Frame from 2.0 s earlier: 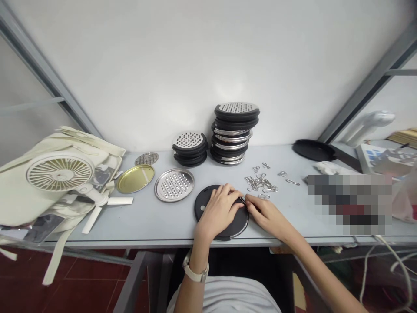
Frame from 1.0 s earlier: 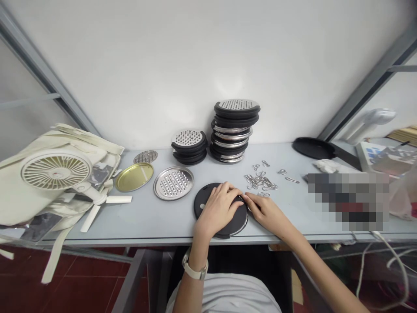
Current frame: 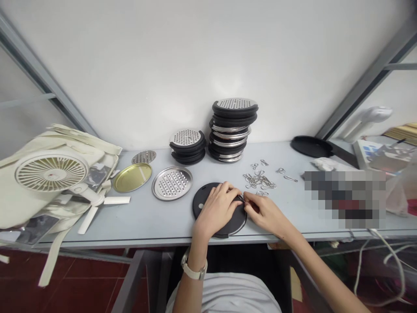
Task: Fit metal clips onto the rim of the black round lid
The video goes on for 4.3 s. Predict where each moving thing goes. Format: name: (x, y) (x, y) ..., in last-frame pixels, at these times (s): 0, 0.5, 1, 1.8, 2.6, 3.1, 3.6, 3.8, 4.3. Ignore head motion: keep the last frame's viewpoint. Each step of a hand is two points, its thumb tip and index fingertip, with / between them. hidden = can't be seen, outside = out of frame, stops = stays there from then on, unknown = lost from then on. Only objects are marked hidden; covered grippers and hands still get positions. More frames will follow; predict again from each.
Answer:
right hand: (247, 204)/(250, 210) (247, 203)/(253, 209) (248, 202)/(252, 208) (247, 203)/(244, 199) stops

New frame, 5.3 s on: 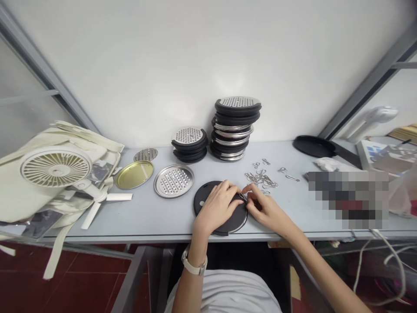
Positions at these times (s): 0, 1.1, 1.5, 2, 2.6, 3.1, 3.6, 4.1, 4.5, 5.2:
left hand: (243, 201)/(243, 195) (242, 201)/(244, 196) (242, 201)/(244, 195) (243, 201)/(242, 195) (242, 201)/(242, 195) (242, 200)/(244, 194) (242, 200)/(243, 193) (239, 201)/(239, 185) (239, 201)/(240, 186) (240, 200)/(240, 190)

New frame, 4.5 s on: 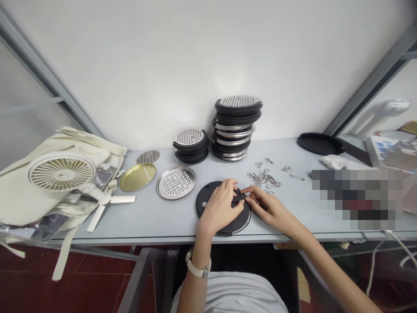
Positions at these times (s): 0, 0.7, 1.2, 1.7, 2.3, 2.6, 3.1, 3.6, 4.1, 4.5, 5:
small metal clip: (242, 194) (248, 194) (253, 198) (249, 196) (245, 193) (245, 194) (245, 195) (244, 195) (245, 195) (247, 197) (245, 192)
left hand: (242, 202)/(242, 186) (243, 201)/(242, 191) (243, 201)/(242, 191) (243, 201)/(242, 191) (243, 201)/(243, 191) (243, 201)/(243, 192) stops
right hand: (248, 199)/(241, 195) (249, 196)/(246, 195) (251, 197)/(252, 199) (250, 196)/(255, 201) (247, 191)/(247, 194) (247, 194)/(245, 195) stops

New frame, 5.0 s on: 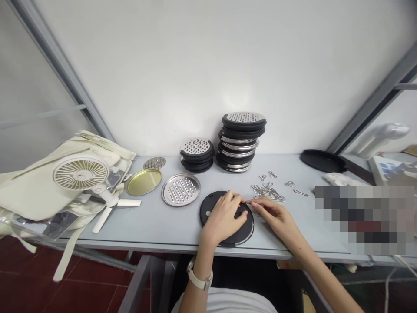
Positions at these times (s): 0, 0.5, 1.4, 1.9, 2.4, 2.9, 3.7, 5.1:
right hand: (254, 204)/(248, 205) (253, 206)/(249, 204) (254, 203)/(253, 206) (252, 206)/(252, 210) (251, 205)/(256, 215) (250, 205)/(256, 216) (259, 200)/(258, 206) (262, 200)/(261, 201)

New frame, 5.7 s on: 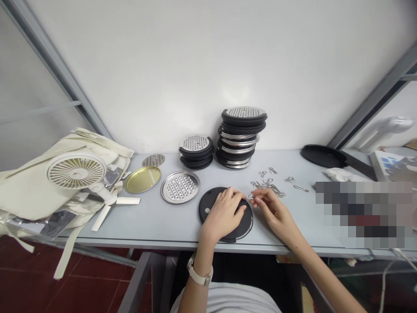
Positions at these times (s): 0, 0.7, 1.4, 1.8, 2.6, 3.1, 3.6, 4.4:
right hand: (257, 199)/(251, 194) (249, 201)/(248, 205) (251, 204)/(244, 199) (250, 205)/(246, 201) (250, 204)/(251, 208) (253, 208)/(253, 210) (254, 208)/(254, 211) (252, 203)/(247, 202)

